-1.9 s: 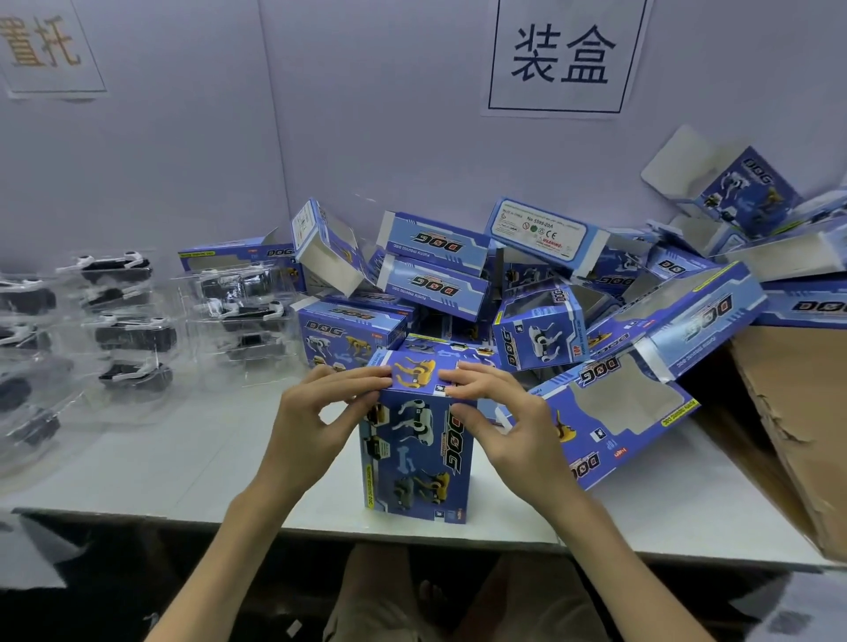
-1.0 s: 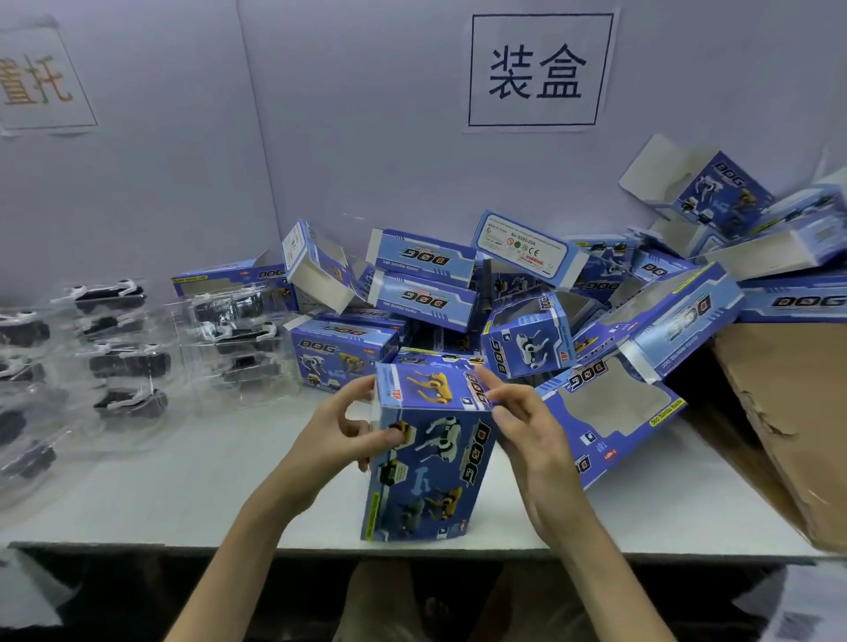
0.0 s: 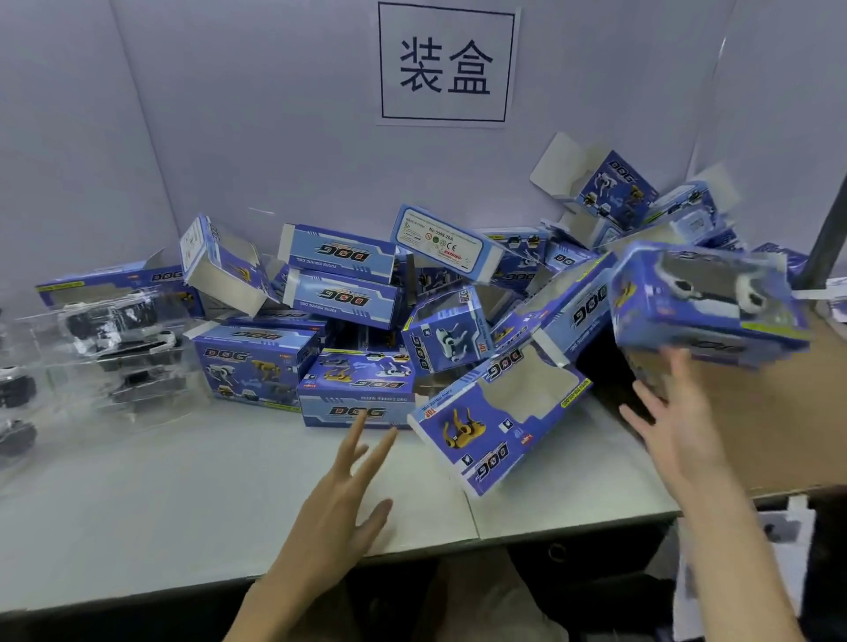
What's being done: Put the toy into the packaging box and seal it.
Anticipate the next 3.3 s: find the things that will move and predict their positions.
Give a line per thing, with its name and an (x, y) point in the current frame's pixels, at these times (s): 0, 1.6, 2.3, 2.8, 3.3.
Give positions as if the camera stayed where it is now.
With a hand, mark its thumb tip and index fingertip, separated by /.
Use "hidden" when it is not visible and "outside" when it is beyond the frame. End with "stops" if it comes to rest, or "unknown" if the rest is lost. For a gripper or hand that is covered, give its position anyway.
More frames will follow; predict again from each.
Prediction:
blue DOG toy box: (510, 410) (381, 477) (358, 484) (375, 500) (385, 454)
left hand: (397, 498)/(392, 425) (308, 499)/(306, 486) (329, 493)/(303, 475) (296, 499)/(317, 493) (276, 457)/(282, 457)
right hand: (672, 354)/(654, 340) (465, 464)/(487, 444) (447, 473)/(440, 466) (472, 471)/(445, 467) (499, 448)/(477, 443)

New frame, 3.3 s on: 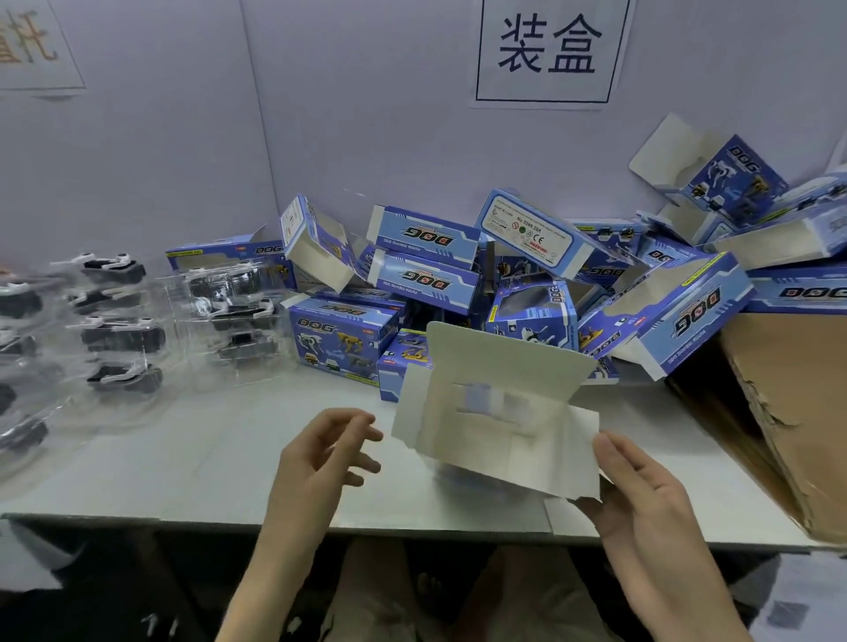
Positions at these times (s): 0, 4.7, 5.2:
blue DOG toy box: (496, 430) (303, 416) (334, 428)
toy robot dog in clear plastic tray: (225, 282) (471, 452) (465, 442)
left hand: (373, 421)/(377, 422) (307, 454)/(234, 405) unknown
right hand: (594, 444)/(571, 435) (496, 498)/(511, 432) unknown

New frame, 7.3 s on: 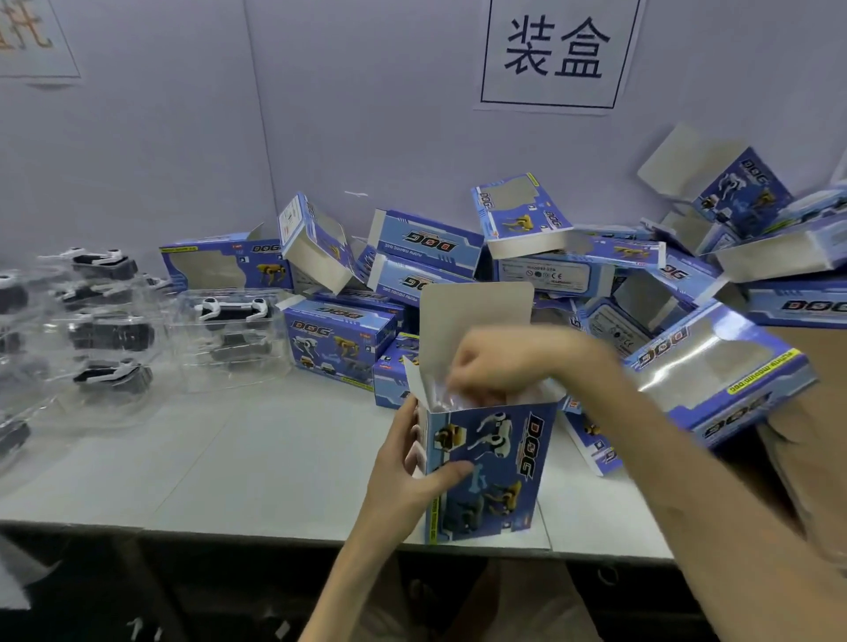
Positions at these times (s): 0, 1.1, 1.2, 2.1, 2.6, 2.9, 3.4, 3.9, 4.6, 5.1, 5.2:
blue DOG toy box: (487, 463) (492, 462) (493, 463) (493, 462) (497, 459) (496, 461) (499, 460) (499, 460) (497, 454) (478, 442) (478, 444)
left hand: (474, 463)/(436, 403) (548, 426)/(519, 352) (555, 436)/(515, 365) (557, 461)/(518, 371) (509, 403)/(515, 354) (498, 404)/(511, 355) (509, 404)/(517, 356) (505, 406)/(516, 353) (496, 412)/(513, 367) (465, 442)/(476, 424) (465, 450)/(479, 431)
right hand: (446, 369)/(477, 389) (517, 348)/(519, 327) (533, 363)/(557, 334) (521, 389)/(513, 349) (529, 308)/(529, 291) (455, 300)/(441, 258) (469, 300)/(446, 276) (475, 314)/(453, 282) (476, 344)/(477, 338) (458, 372)/(431, 357) (458, 378)/(430, 365)

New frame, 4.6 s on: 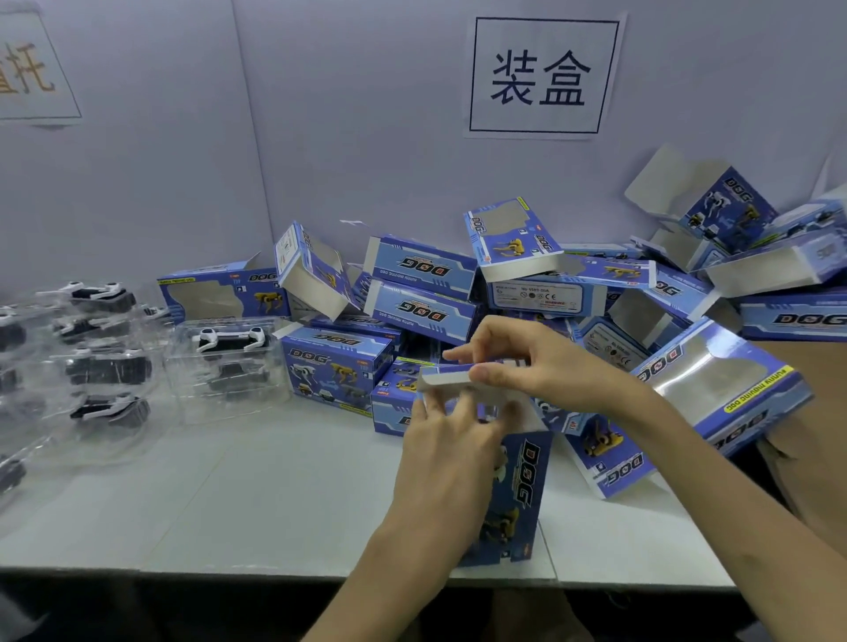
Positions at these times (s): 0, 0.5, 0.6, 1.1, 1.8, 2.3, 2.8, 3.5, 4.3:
blue DOG toy box: (496, 483) (476, 472) (477, 474) (472, 475) (472, 472) (469, 468) (460, 474) (451, 473) (451, 475)
left hand: (494, 439)/(509, 393) (463, 472)/(474, 454) (464, 480)/(476, 461) (455, 471)/(468, 445) (463, 485)/(491, 464) (491, 453)/(508, 455) (484, 455)/(503, 457) (419, 433)/(426, 408) (413, 425)/(421, 417)
right hand: (471, 372)/(472, 366) (454, 401)/(426, 387) (454, 407)/(426, 394) (470, 427)/(426, 393) (509, 409)/(506, 412) (501, 398)/(498, 402) (502, 413)/(489, 409) (493, 440)/(486, 425) (471, 433)/(461, 421)

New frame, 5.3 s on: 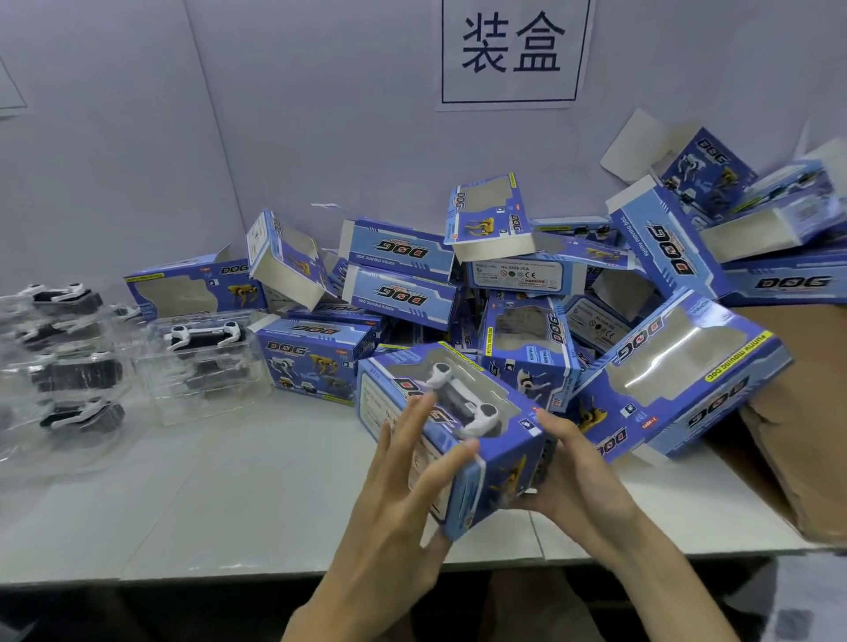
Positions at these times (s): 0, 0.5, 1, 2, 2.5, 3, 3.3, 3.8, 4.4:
blue DOG toy box: (453, 434) (460, 447) (473, 445) hidden hidden hidden hidden hidden hidden
toy robot dog in clear plastic tray: (459, 401) (456, 421) (472, 438) hidden hidden hidden hidden hidden hidden
blue DOG toy box: (683, 371) (683, 371) (683, 371) (665, 382) (650, 417) (451, 499) (433, 495) (451, 495) (463, 495)
left hand: (454, 520)/(473, 430) (471, 543)/(387, 425) (440, 547)/(391, 434) (441, 536)/(440, 494) (442, 515)/(434, 467) (376, 485)/(364, 483) (378, 482)/(357, 489) (392, 494)/(377, 482) (364, 494)/(346, 456)
right hand: (532, 412)/(495, 406) (537, 450)/(500, 435) (518, 490)/(513, 463) (686, 360)/(751, 346) (731, 425)/(745, 420) (566, 475)/(575, 468) (491, 520)/(509, 498) (521, 498)/(525, 491) (565, 484)/(541, 470)

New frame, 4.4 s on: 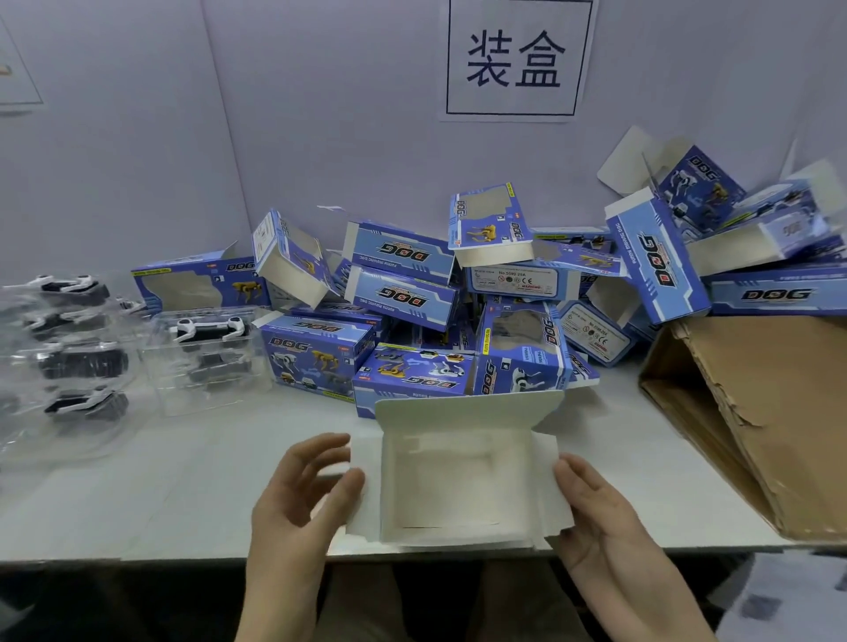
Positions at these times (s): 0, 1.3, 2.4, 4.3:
blue DOG toy box: (459, 477) (485, 451) hidden (351, 442)
toy robot dog in clear plastic tray: (209, 330) (202, 330) (439, 457) hidden
left hand: (366, 474)/(350, 439) (263, 349)/(249, 325) (467, 498)/(477, 469) (348, 510)/(293, 426)
right hand: (554, 470)/(533, 458) (567, 388)/(568, 376) unknown

